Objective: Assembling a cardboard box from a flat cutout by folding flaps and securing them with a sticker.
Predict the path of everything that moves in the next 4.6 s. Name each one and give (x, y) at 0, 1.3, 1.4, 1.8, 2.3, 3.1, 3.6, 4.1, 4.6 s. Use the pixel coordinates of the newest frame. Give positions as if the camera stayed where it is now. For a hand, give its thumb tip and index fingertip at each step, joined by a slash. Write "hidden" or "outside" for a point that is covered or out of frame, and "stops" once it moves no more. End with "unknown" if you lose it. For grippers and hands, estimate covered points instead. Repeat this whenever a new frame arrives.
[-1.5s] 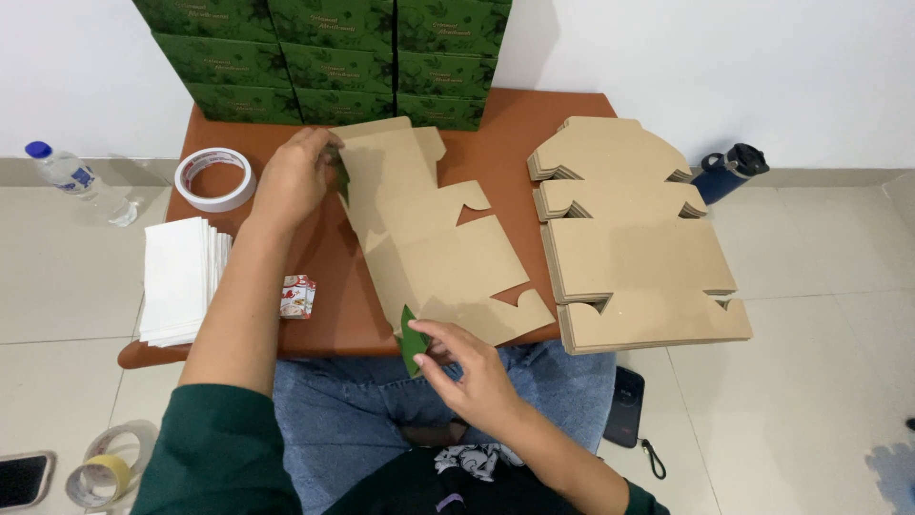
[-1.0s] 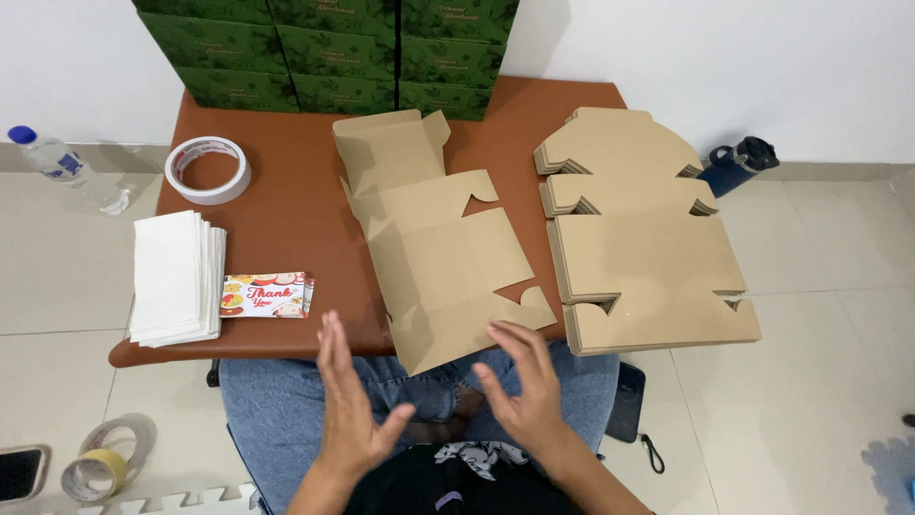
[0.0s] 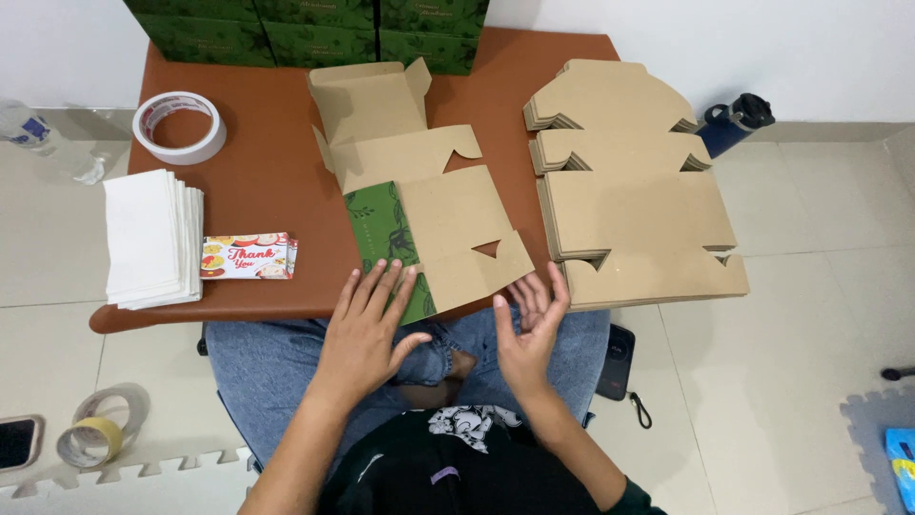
green and brown cardboard box: (415, 200) (411, 187) (411, 186) (399, 182) (393, 180) (391, 183) (390, 184) (387, 190) (378, 200)
left hand: (435, 336)/(417, 272) (443, 286)/(415, 231) (443, 286)/(414, 232) (443, 287)/(405, 228) (441, 288)/(426, 239) (441, 286)/(425, 238) (441, 286)/(425, 240) (439, 286)/(424, 241) (309, 224)/(354, 168)
right hand: (499, 300)/(557, 267) (483, 279)/(495, 253) (474, 281)/(490, 252) (446, 285)/(460, 241) (435, 264)/(438, 228) (422, 202)/(422, 169) (428, 206)/(415, 173) (398, 174)/(402, 150) (436, 263)/(449, 209)

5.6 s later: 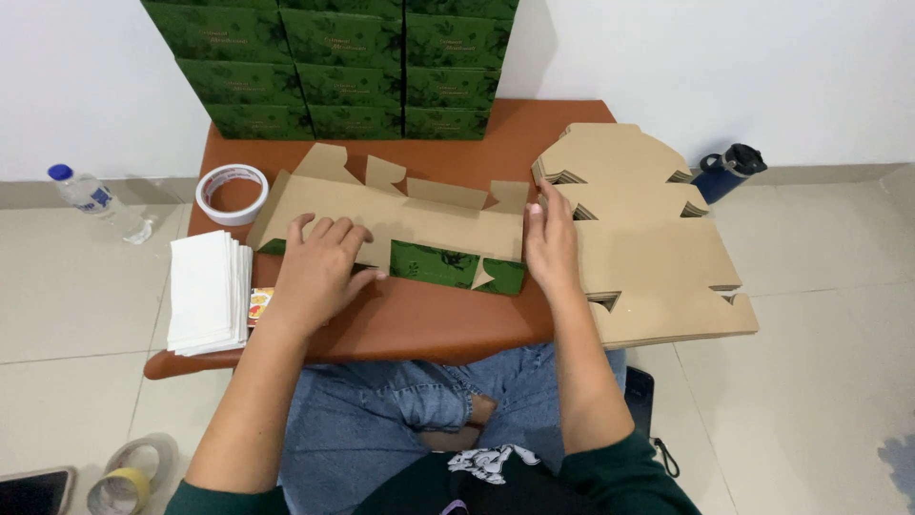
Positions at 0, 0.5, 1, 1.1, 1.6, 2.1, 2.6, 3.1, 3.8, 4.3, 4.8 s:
green and brown cardboard box: (400, 229) (391, 224) (386, 217) (386, 216) (384, 212) (389, 212) (442, 241) stops
left hand: (376, 273)/(368, 244) (436, 249)/(441, 250) (430, 247)/(442, 243) (431, 246)/(442, 246) (439, 252)/(445, 260) (448, 274)/(457, 272) (389, 273)/(401, 277) (459, 372)/(444, 303) (431, 339)/(430, 341) (443, 323)/(441, 327) (436, 316)/(432, 321)
right hand: (539, 206)/(543, 179) (511, 287)/(510, 285) (481, 267)/(473, 260) (481, 267)/(475, 256) (473, 269)/(467, 264) (515, 252)/(490, 245) (535, 327)/(498, 329) (455, 358)/(449, 315) (459, 299)/(454, 300) (478, 290)/(457, 296) (472, 291)/(453, 297)

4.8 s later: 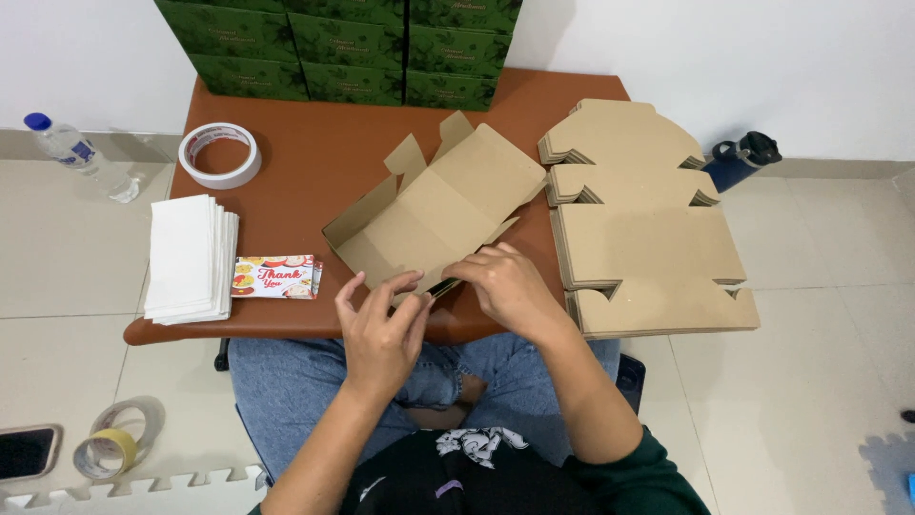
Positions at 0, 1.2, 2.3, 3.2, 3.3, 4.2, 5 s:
left hand: (427, 297)/(423, 302) (425, 287)/(423, 286) (441, 295)/(435, 284) (450, 310)/(443, 259) (413, 275)/(411, 240) (410, 247)/(404, 251) (419, 255)/(415, 258)
right hand: (467, 272)/(447, 278) (485, 256)/(472, 255) (457, 272)/(451, 284) (511, 271)/(492, 257) (470, 288)/(457, 270) (461, 281)/(455, 275) (461, 284)/(453, 279)

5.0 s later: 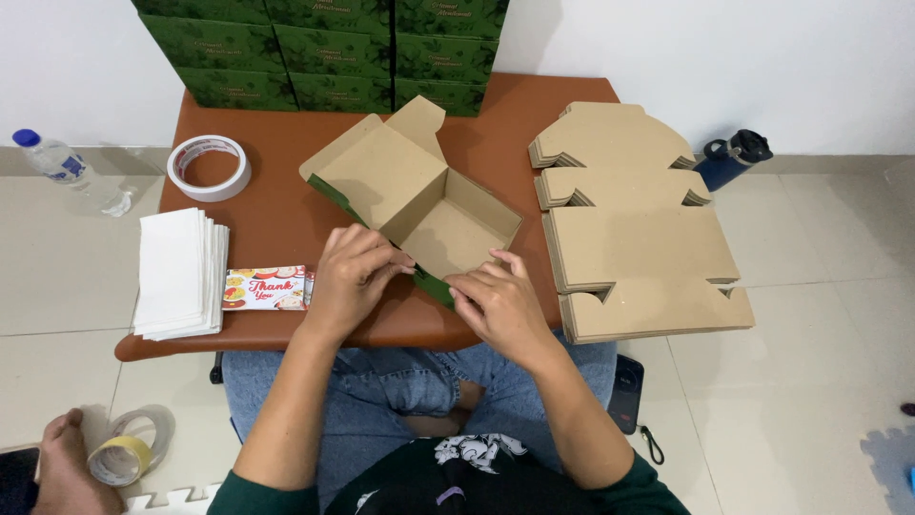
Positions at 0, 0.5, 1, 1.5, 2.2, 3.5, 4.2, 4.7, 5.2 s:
green and brown cardboard box: (422, 207) (421, 206) (430, 208) (438, 221) (434, 210) stops
Thank You sticker card: (265, 288) (265, 288) (265, 288) (265, 288) (265, 288) (257, 315) (439, 257) (436, 240) (423, 254)
left hand: (410, 263)/(405, 267) (422, 272)/(431, 259) (408, 253)/(423, 220) (411, 297)/(404, 295) (264, 310)/(257, 290) (262, 339)/(280, 326) (410, 264)/(390, 206) (406, 245)/(411, 243) (415, 273)/(405, 268)
right hand: (453, 291)/(444, 286) (450, 290)/(442, 285) (466, 302)/(438, 280) (485, 290)/(476, 283) (315, 321)/(296, 298) (295, 334)/(296, 319) (458, 282)/(448, 242) (456, 260)/(441, 224) (452, 263)/(433, 242)

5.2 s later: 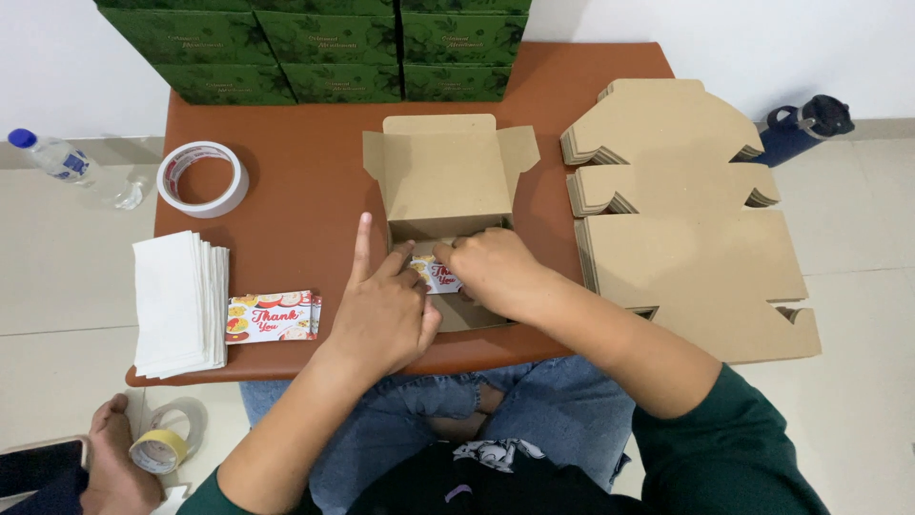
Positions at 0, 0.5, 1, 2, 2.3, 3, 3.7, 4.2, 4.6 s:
green and brown cardboard box: (449, 226) (449, 226) (449, 226) (462, 249) (463, 266) (464, 276) (464, 271) stops
left hand: (429, 305)/(419, 290) (430, 280)/(428, 265) (318, 128)/(355, 129) (408, 274)/(373, 183) (426, 297)/(384, 214) (430, 346)/(409, 270) (417, 326)/(428, 299) (415, 320)/(422, 297) (415, 327)/(424, 305)
right hand: (472, 280)/(450, 258) (496, 256)/(489, 250) (579, 107)/(531, 112) (530, 235)/(552, 186) (520, 257)/(556, 206) (512, 321)/(523, 274) (513, 317)/(503, 294) stops

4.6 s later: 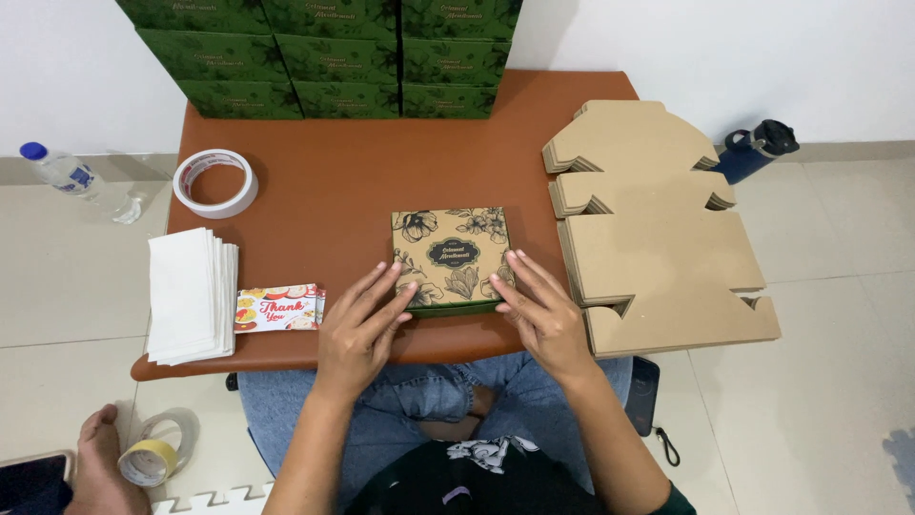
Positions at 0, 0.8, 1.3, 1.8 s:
green and brown cardboard box: (453, 260) (446, 242) outside outside
left hand: (410, 309)/(419, 287) (399, 301)/(382, 257) outside outside
right hand: (497, 303)/(488, 282) (495, 302)/(488, 262) (451, 2)/outside outside

